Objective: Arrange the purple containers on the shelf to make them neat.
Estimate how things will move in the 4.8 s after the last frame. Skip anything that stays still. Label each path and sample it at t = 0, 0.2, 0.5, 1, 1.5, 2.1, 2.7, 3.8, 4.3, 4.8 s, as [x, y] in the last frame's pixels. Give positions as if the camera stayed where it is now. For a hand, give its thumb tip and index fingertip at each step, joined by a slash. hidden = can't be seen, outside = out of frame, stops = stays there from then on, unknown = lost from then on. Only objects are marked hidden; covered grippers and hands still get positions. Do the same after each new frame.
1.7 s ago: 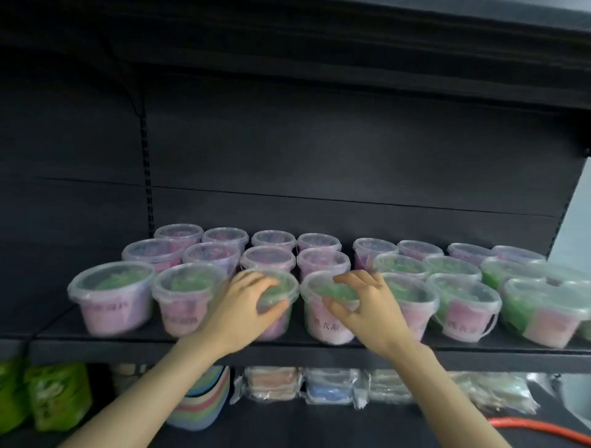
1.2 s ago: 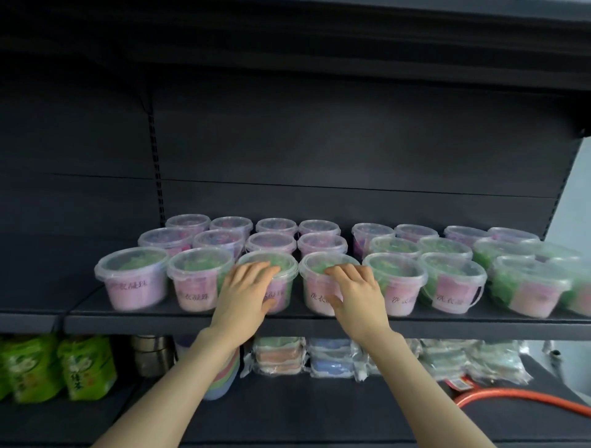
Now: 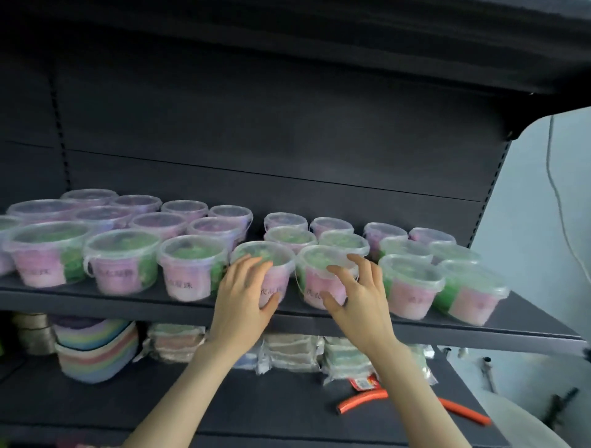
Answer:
clear tub of green pods with pink label: [326, 276] [327, 278] [329, 280] [329, 280] [331, 281] [334, 286] stops
clear tub of green pods with pink label: [290, 241] [290, 241] [290, 241] [290, 241] [290, 241] [290, 241] [296, 243] [276, 239] [274, 237] [269, 236]
clear tub of green pods with pink label: [344, 245] [344, 245] [344, 245] [344, 245] [344, 245] [344, 245] [339, 243] [319, 244] stops
left hand: [275, 293]/[267, 264] [277, 296]/[265, 261] [282, 299]/[229, 276] [270, 298]/[232, 277] [271, 301]/[231, 281] [247, 308]/[245, 315] [305, 229]/[294, 224] [286, 234]/[274, 228] [285, 235]/[283, 233] [286, 237]/[282, 242]
right hand: [324, 297]/[330, 271] [322, 299]/[337, 271] [305, 301]/[368, 266] [304, 302]/[358, 279] [304, 303]/[344, 292] [323, 320]/[327, 319] [334, 228]/[338, 227] [304, 233]/[323, 231] [309, 236]/[311, 229] [305, 237]/[306, 232]

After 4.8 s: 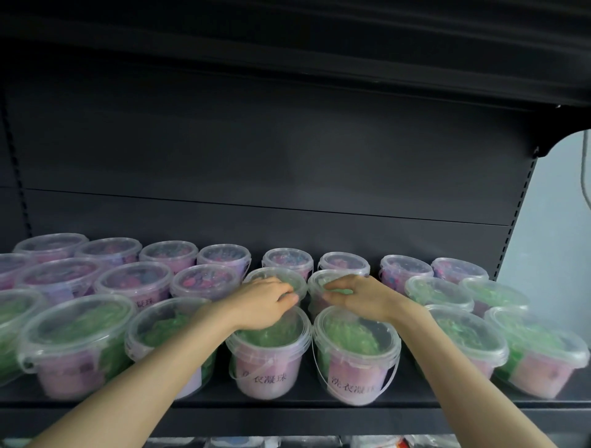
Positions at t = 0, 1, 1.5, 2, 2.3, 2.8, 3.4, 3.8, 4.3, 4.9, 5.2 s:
clear tub of purple pods: [344, 264] [342, 263] [333, 264] [328, 263] stops
left hand: [296, 294]/[290, 296] [309, 260]/[297, 250] [296, 263]/[289, 254] [294, 264]/[286, 253] [294, 264]/[286, 253] [292, 263]/[286, 252] [294, 262]/[283, 253] [289, 261]/[283, 265] [293, 267]/[292, 255] [295, 290]/[287, 281] [296, 294]/[291, 279]
right hand: [321, 293]/[320, 282] [334, 254]/[338, 262] [314, 259]/[334, 266] [307, 262]/[327, 263] [310, 252]/[335, 258] [311, 260]/[329, 261] [316, 263]/[329, 266] [316, 264]/[312, 259] [311, 268]/[314, 259] [323, 294]/[321, 279] [321, 298]/[323, 282]

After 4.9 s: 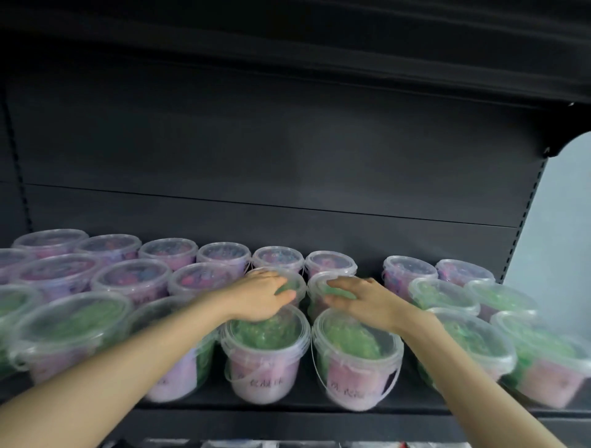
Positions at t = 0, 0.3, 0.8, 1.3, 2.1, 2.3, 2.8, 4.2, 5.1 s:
clear tub of green pods with pink label: [265, 354] [265, 354] [265, 354] [270, 339] [267, 343] [267, 345] [259, 348] stops
clear tub of green pods with pink label: [357, 359] [357, 359] [357, 359] [351, 344] [354, 350] [354, 353] [359, 362] stops
clear tub of green pods with pink label: [474, 349] [474, 349] [474, 349] [474, 349] [474, 349] [474, 349] [474, 349] [447, 359] [427, 355]
clear tub of green pods with pink label: [547, 359] [547, 359] [547, 359] [547, 359] [547, 359] [547, 359] [547, 359] [491, 349] [495, 351]
left hand: [295, 290]/[287, 281] [296, 294]/[291, 279] [291, 293]/[292, 284] [278, 375]/[268, 332] [285, 392]/[224, 365] [283, 395]/[226, 369] outside [492, 400]/[432, 342] [468, 399]/[401, 371]
right hand: [323, 295]/[321, 280] [322, 299]/[324, 283] [331, 304]/[333, 285] [334, 386]/[352, 328] [323, 401]/[406, 347] [327, 401]/[406, 349] [427, 436]/[420, 417] [507, 397]/[588, 338] [504, 399]/[544, 354]

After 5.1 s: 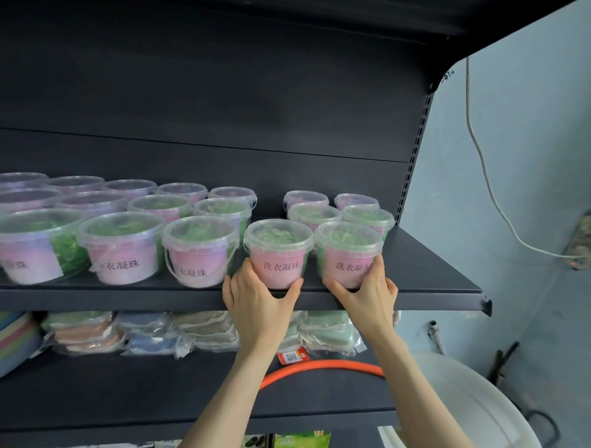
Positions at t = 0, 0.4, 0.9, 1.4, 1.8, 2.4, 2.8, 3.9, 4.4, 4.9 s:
clear tub of green pods with pink label: [314, 217] [314, 217] [314, 217] [314, 217] [314, 217] [316, 218] [296, 215] [283, 213] stops
clear tub of green pods with pink label: [368, 221] [368, 221] [368, 221] [368, 221] [368, 221] [363, 221] [345, 218] [334, 217] stops
left hand: [299, 280]/[249, 263] [295, 280]/[246, 264] [296, 279]/[250, 268] [291, 287]/[247, 270] [271, 277]/[264, 290] [329, 208]/[325, 202] [311, 205]/[283, 213] [297, 210]/[290, 204] [291, 213]/[290, 209] [304, 202]/[293, 202]
right hand: [325, 278]/[368, 247] [327, 277]/[369, 253] [326, 278]/[367, 259] [333, 281]/[370, 263] [353, 279]/[354, 285] [352, 206]/[354, 204] [330, 205]/[341, 218] [319, 217]/[322, 212] [317, 216]/[321, 211] [325, 202]/[332, 203]

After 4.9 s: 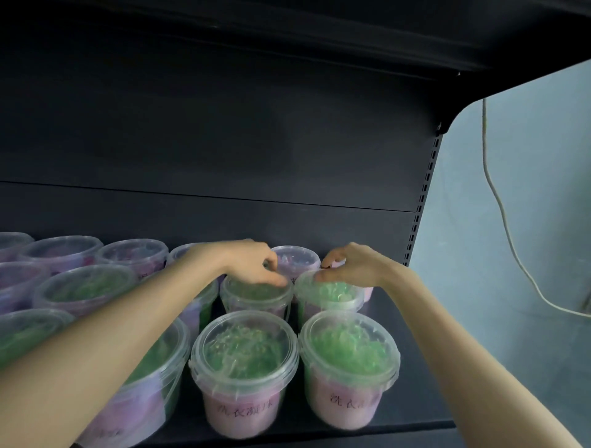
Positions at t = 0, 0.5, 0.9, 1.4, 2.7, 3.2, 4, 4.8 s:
clear tub of purple pods: [295, 260] [294, 260] [270, 259] [264, 259] stops
clear tub of purple pods: [356, 275] [351, 267] [321, 259] [317, 259] stops
left hand: [288, 279]/[275, 274] [308, 263]/[296, 254] [283, 262]/[273, 253] [277, 260]/[264, 254] [278, 254]/[272, 262] [281, 301]/[264, 314] [282, 392]/[268, 349] [286, 415]/[195, 385]
right hand: [316, 277]/[325, 275] [328, 262]/[333, 259] [306, 258]/[315, 259] [302, 266]/[302, 253] [311, 261]/[310, 262] [310, 303]/[310, 287] [313, 392]/[322, 338] [320, 424]/[413, 349]

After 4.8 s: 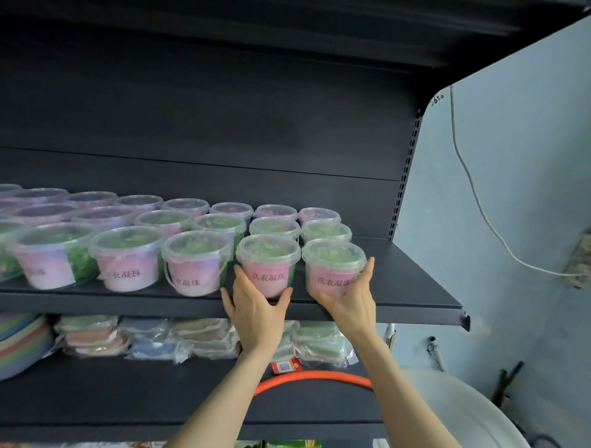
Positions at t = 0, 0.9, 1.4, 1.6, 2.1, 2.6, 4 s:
clear tub of green pods with pink label: [127, 258] [127, 258] [127, 258] [127, 258] [127, 258] [127, 258] [139, 258]
clear tub of green pods with pink label: [197, 262] [197, 262] [197, 262] [197, 262] [202, 261] [182, 260] [190, 263]
clear tub of green pods with pink label: [269, 265] [271, 266] [268, 265] [268, 265] [264, 264] [252, 262] [250, 264]
left hand: [290, 289]/[236, 267] [292, 290]/[245, 273] [241, 320]/[239, 314] [203, 291]/[198, 279] [195, 272]/[191, 251] [158, 269]/[152, 242] [147, 280]/[95, 257]
right hand: [310, 288]/[372, 254] [315, 288]/[365, 256] [311, 311]/[329, 295] [269, 290]/[280, 276] [257, 285]/[255, 255] [207, 260]/[223, 236] [169, 294]/[225, 258]

